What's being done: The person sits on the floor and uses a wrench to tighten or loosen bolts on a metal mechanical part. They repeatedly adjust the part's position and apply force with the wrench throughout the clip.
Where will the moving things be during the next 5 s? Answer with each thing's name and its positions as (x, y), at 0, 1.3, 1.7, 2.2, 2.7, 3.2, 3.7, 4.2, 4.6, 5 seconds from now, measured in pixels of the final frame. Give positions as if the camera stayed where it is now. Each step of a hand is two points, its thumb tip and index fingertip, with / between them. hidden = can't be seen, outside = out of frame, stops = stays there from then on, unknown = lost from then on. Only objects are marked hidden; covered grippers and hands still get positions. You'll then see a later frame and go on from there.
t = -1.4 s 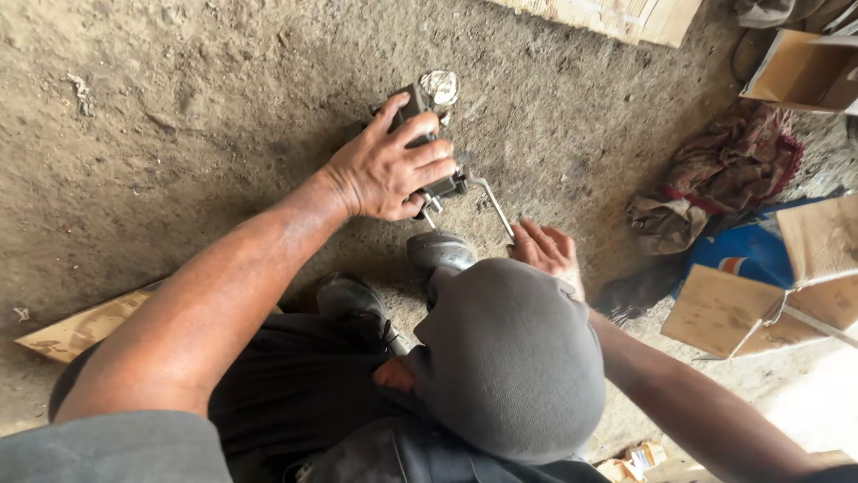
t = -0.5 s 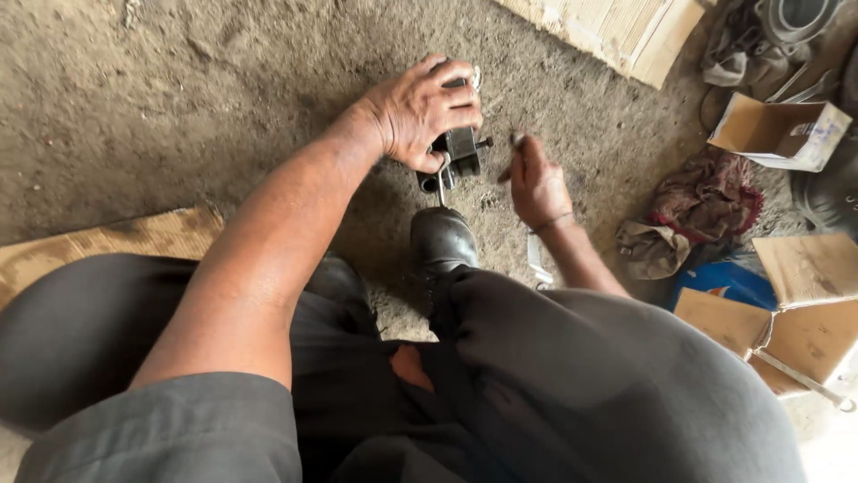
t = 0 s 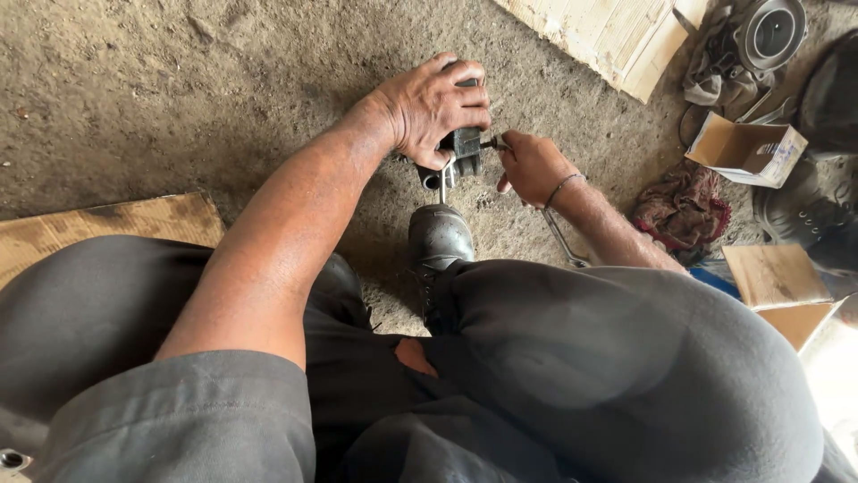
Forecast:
dark metal valve body: (453, 134) (449, 125) (448, 152) (445, 148) (434, 133) (446, 128) (436, 155) (447, 164) stops
offset ring wrench: (540, 207) (491, 184) (514, 204) (515, 205) (483, 210) (481, 197) (495, 210) (510, 225) (524, 238) (545, 217)
small dark bolt: (487, 144) hidden (477, 165) (477, 165) (477, 165) (477, 165) (477, 165) (477, 165) (475, 178) (479, 177)
left hand: (441, 155)/(480, 116) (436, 169)/(471, 135) (437, 167)/(472, 132) (429, 169)/(465, 132) (421, 155)/(455, 121) (431, 166)/(463, 135) (423, 174)/(457, 139) (430, 184)/(465, 153) (429, 189)/(471, 153) (434, 188)/(476, 146)
right hand: (503, 149)/(501, 154) (479, 197)/(494, 168) (509, 165)/(521, 132) (484, 169)/(483, 150) (483, 219)/(488, 214) (468, 211)/(476, 182) (470, 186)/(477, 148) (499, 185)/(507, 160) (494, 185)/(487, 189) (490, 182)/(488, 189)

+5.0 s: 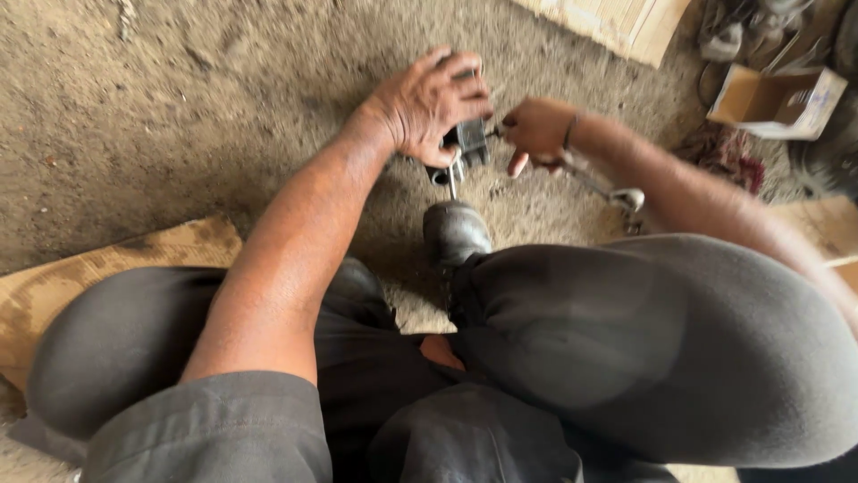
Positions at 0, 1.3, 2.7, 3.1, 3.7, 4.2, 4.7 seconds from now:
offset ring wrench: (568, 164) (509, 171) (550, 162) (530, 164) (519, 180) (570, 172) (538, 194)
right hand: (505, 136)/(503, 146) (502, 167)/(509, 136) (517, 156)/(527, 167) (522, 162)/(527, 156) (510, 137)/(514, 105) (499, 147)/(496, 151) (499, 139)/(493, 125)

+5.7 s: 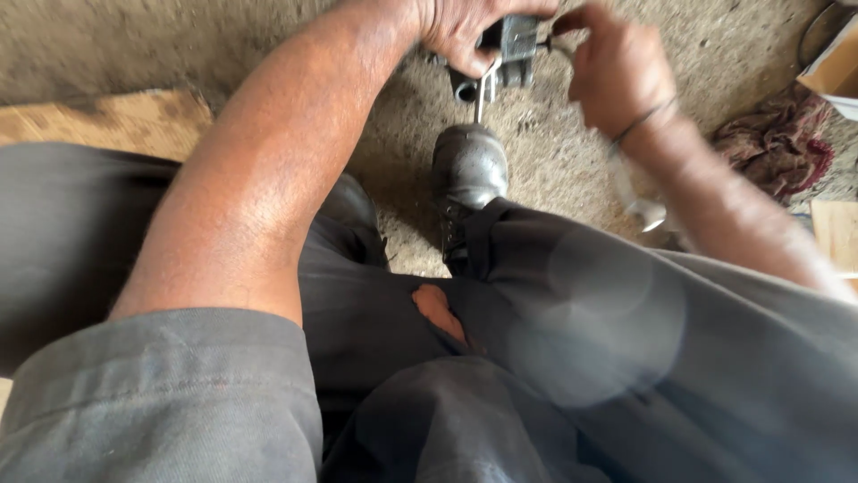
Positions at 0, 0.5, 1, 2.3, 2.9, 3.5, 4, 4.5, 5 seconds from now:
offset ring wrench: (606, 134) (593, 120) (624, 119) (556, 83) (621, 140) (632, 104) (564, 89) (576, 102) (642, 89)
right hand: (571, 47)/(572, 25) (588, 55)/(605, 20) (574, 53)/(570, 45) (561, 68)/(577, 16) (578, 69)/(577, 84) (559, 61)/(563, 63) (556, 81)/(563, 71) (587, 58)/(609, 23) (558, 62)/(549, 81)

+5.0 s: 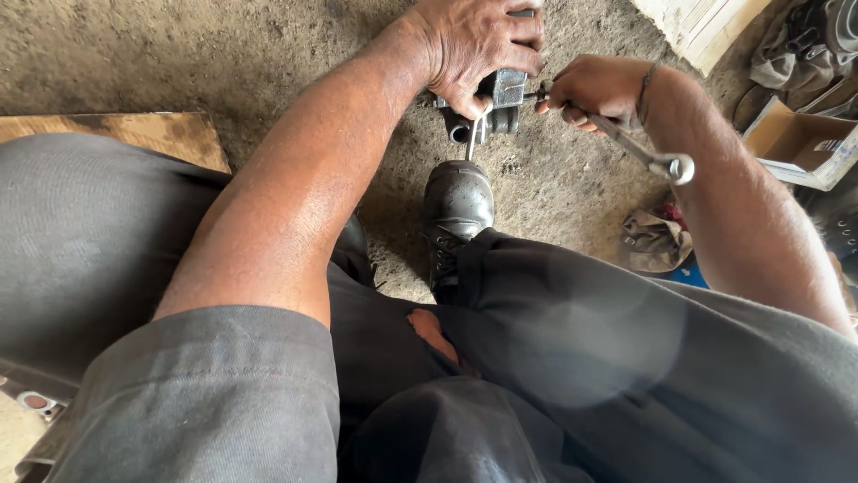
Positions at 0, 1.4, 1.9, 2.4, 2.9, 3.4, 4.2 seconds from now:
dark metal valve body: (493, 85) (493, 94) (491, 100) (503, 92) (506, 91) (512, 100) (487, 94)
offset ring wrench: (619, 137) (550, 145) stops
offset ring wrench: (471, 145) (471, 145) (471, 145) (471, 145) (471, 145) (470, 166) (460, 194)
left hand: (475, 103)/(527, 61) (475, 109)/(527, 70) (477, 112)/(528, 77) (483, 111)/(531, 75) (486, 111)/(536, 71) (483, 118)/(549, 74) (531, 91)/(540, 16)
right hand: (550, 104)/(540, 119) (550, 93)/(539, 95) (844, 94)/(845, 93) (607, 157)/(598, 156) (508, 139)/(521, 135) (451, 194)/(456, 184) (453, 230)/(455, 191)

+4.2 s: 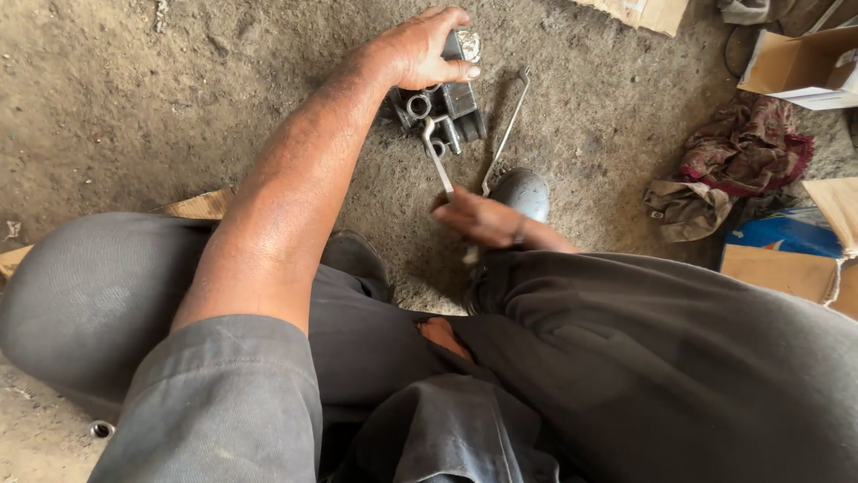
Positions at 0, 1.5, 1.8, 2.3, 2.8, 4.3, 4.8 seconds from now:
dark metal valve body: (442, 99) (455, 70) (442, 58) (386, 26) (389, 30) (448, 49) (445, 31)
offset ring wrench: (448, 190) (535, 113) (515, 133) (521, 135) (448, 87) (523, 60) (497, 69)
left hand: (475, 81)/(464, 20) (461, 118)/outside (439, 91)/(402, 18) (376, 44)/outside (370, 82)/outside (432, 76)/outside (423, 71)/outside
right hand: (455, 225)/(447, 191) (533, 130)/(525, 124) (517, 131)/(516, 137) (525, 145)/(525, 136) (449, 80)/(440, 81) (515, 43)/(500, 73) (499, 63)/(489, 101)

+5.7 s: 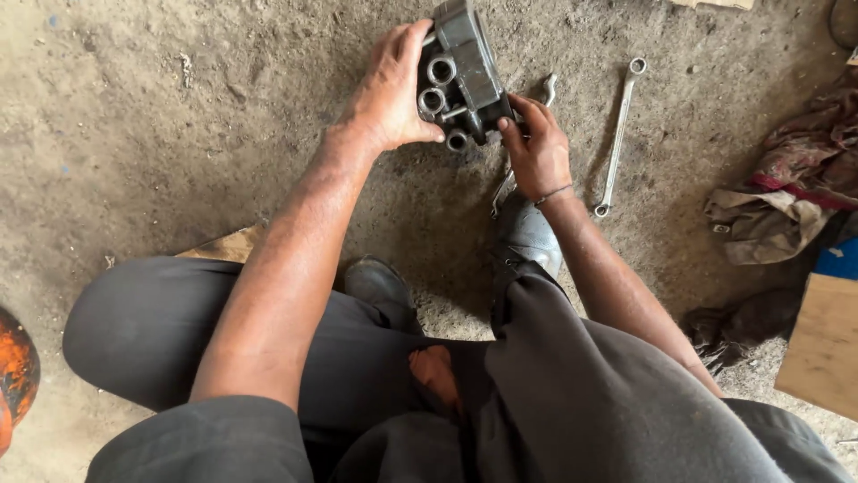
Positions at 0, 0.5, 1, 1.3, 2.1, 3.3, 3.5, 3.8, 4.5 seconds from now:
dark metal valve body: (459, 75) (462, 66) (450, 75) (459, 75) (464, 90) (455, 95) (459, 93) (462, 95) (445, 96)
offset ring wrench: (619, 137) (619, 137) (619, 137) (619, 137) (619, 137) (567, 145) (548, 138) (555, 136) (539, 134)
left hand: (449, 139)/(425, 18) (446, 124)/(405, 52) (440, 130)/(393, 60) (441, 127)/(388, 55) (473, 132)/(450, 116) (489, 98)/(462, 39) (491, 103)/(474, 24) (484, 120)/(478, 16) (475, 101)/(446, 23)
right hand: (501, 117)/(511, 91) (525, 83)/(522, 77) (515, 85)/(520, 61) (517, 101)/(551, 59) (515, 91)/(538, 52) (541, 149)/(537, 135) (526, 129)/(523, 127) (530, 124)/(529, 124) (523, 132)/(527, 89)

